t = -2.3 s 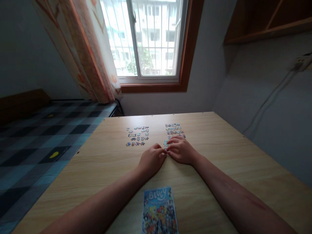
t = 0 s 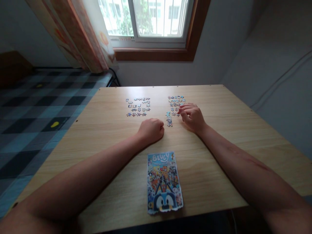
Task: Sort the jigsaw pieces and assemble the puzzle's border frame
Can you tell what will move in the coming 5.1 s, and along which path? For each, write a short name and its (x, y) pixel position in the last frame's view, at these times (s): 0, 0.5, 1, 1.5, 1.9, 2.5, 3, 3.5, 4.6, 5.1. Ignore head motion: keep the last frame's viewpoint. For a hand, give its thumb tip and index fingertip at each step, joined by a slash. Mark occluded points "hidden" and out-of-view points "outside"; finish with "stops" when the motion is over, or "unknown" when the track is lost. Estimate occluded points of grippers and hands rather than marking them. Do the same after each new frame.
dark multicolored jigsaw piece: (144, 114) (144, 114) (144, 114) (144, 114) (144, 114) (144, 114) (144, 114) hidden (157, 120) (163, 124)
left hand: (160, 128)/(159, 132) (160, 128)/(159, 134) (160, 128)/(157, 134) (160, 129)/(157, 134) (160, 129)/(157, 134) (160, 129)/(157, 134) (159, 129)/(157, 135) (138, 115)/(140, 117) (156, 119)/(159, 120) (163, 123)/(165, 119)
right hand: (179, 109)/(180, 119) (180, 109)/(182, 122) (179, 110)/(183, 122) (179, 110)/(186, 122) (179, 110)/(186, 122) (179, 110)/(186, 121) (179, 110)/(185, 121) (180, 109)/(185, 121) (176, 111)/(181, 122) (167, 127)/(163, 128)

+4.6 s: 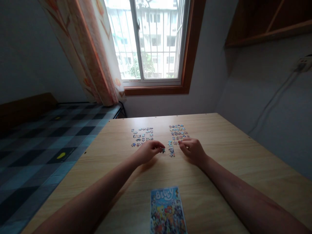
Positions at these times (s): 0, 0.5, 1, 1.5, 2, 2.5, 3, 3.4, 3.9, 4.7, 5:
dark multicolored jigsaw piece: (162, 150) (168, 155) (169, 156) (175, 155) (174, 157) stops
left hand: (161, 150)/(164, 150) (167, 154)/(169, 149) (169, 155)/(170, 152) (167, 156)/(171, 155) (167, 157)/(173, 155) (167, 158)/(173, 156) (167, 157)/(173, 154) (168, 157)/(175, 157) (168, 158)/(175, 156) (168, 155)/(171, 154) (167, 155)/(171, 155)
right hand: (179, 142)/(185, 152) (172, 158)/(169, 159) (172, 159)/(170, 162) (181, 155)/(178, 157) (177, 159)/(175, 161) (177, 158)/(175, 160) (179, 147)/(177, 148) (179, 145)/(176, 145) (175, 149)/(171, 144) (178, 144)/(175, 137) (179, 143)/(176, 136)

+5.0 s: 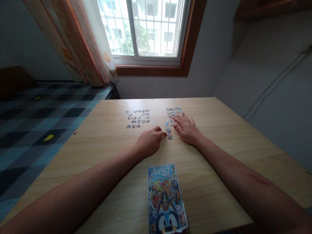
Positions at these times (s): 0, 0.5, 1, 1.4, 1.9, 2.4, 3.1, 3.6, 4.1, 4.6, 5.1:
left hand: (163, 136)/(166, 136) (161, 136)/(162, 139) (161, 141)/(158, 147) (158, 144)/(158, 148) (157, 143)/(158, 147) (159, 141)/(158, 146) (158, 141)/(158, 146) (158, 141)/(158, 146) (159, 141)/(158, 145) (161, 145)/(161, 145) (161, 144)/(161, 144)
right hand: (175, 125)/(172, 118) (184, 126)/(177, 125) (186, 130)/(185, 133) (183, 132)/(183, 135) (184, 132)/(182, 135) (184, 132)/(182, 135) (183, 132)/(181, 135) (183, 132)/(181, 135) stops

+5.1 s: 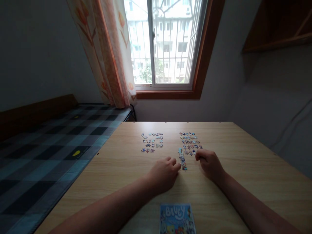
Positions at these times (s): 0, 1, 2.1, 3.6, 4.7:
light blue jigsaw piece: (161, 137) (161, 137) hidden (178, 167) (179, 168)
left hand: (177, 173)/(177, 173) (176, 172)/(176, 172) (166, 143)/(162, 137) (177, 168)/(178, 167) (177, 167)/(177, 165)
right hand: (202, 160)/(198, 163) (202, 160)/(199, 163) (198, 155)/(194, 158) (197, 161)/(191, 165) (197, 162)/(191, 167)

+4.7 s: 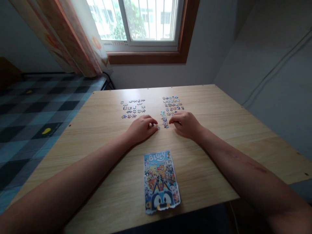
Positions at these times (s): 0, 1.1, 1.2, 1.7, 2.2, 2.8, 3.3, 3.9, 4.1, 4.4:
light blue jigsaw piece: (158, 127) (158, 129) (158, 130) (157, 132) (167, 130) stops
left hand: (157, 128)/(157, 127) (156, 130)/(155, 130) (156, 130)/(155, 130) (153, 122)/(153, 124) (157, 131)/(163, 131) (157, 131)/(165, 129) (157, 131)/(166, 128) (157, 131)/(165, 129) (158, 131)/(165, 129) (156, 130)/(162, 128)
right hand: (175, 121)/(169, 126) (162, 129)/(160, 131) (160, 131)/(160, 133) (159, 131)/(159, 132) (171, 129)/(170, 131) (169, 127)/(167, 128) (168, 126)/(166, 126) (168, 127)/(166, 127) (168, 126)/(166, 127) (170, 125)/(168, 127)

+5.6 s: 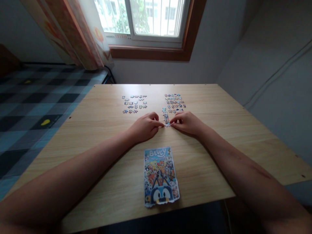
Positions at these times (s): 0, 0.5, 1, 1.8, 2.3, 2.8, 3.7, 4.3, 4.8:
pinkish multicolored jigsaw piece: (136, 111) (136, 111) (136, 111) (136, 111) (136, 111) (136, 111) (150, 120) (160, 126) (159, 125)
left hand: (159, 127)/(165, 127) (159, 126)/(164, 127) (158, 125)/(164, 128) (151, 125)/(156, 128) (150, 127)/(157, 128) (152, 125)/(156, 126) (157, 123)/(154, 125) (159, 125)/(158, 122) (160, 127)/(159, 127)
right hand: (172, 125)/(170, 125) (172, 123)/(170, 125) (172, 124)/(170, 125) (176, 111)/(180, 125) (176, 111)/(178, 125) (175, 111)/(178, 125) (177, 109)/(179, 123) (173, 114)/(175, 124) (169, 121)/(167, 124)

